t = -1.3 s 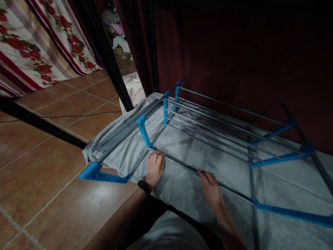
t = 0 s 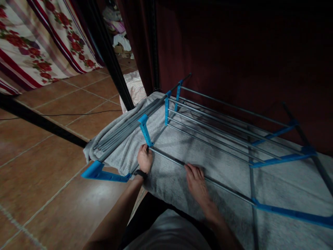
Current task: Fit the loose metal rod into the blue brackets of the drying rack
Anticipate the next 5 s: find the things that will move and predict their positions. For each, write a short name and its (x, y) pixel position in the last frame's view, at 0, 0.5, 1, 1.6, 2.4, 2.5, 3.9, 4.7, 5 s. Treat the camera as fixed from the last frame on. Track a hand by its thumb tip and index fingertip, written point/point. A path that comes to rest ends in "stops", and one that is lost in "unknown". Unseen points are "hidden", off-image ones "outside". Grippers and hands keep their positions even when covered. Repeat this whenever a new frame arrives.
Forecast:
right hand: (190, 176)/(184, 167) (158, 155)/(154, 150) (153, 152)/(151, 149) (154, 151)/(152, 148) (154, 151)/(154, 150) (154, 151)/(154, 150) (175, 163)/(175, 162) (250, 215)/(256, 208) (250, 208)/(256, 201)

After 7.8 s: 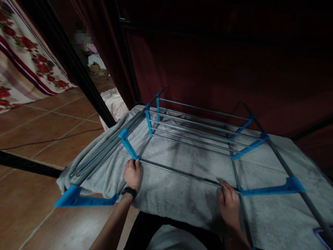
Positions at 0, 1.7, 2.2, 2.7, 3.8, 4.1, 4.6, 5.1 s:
right hand: (220, 193)/(220, 184) (241, 193)/(239, 192) stops

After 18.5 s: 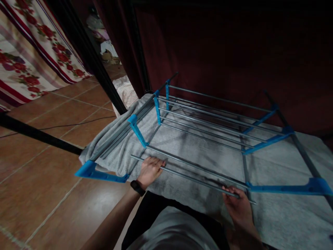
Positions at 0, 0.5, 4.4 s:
grey metal rod: (186, 176) (190, 171) (200, 150)
left hand: (164, 164)/(161, 167) (166, 158)/(162, 162) (265, 182)/(279, 187)
right hand: (232, 189)/(235, 191) (241, 183)/(242, 182) (246, 172)/(238, 167)

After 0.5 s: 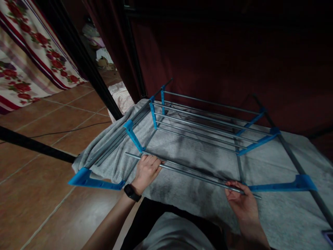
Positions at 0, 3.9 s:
grey metal rod: (187, 174) (196, 153)
left hand: (163, 163)/(159, 167) (258, 182)/(271, 186)
right hand: (237, 184)/(238, 183) (240, 173)/(233, 168)

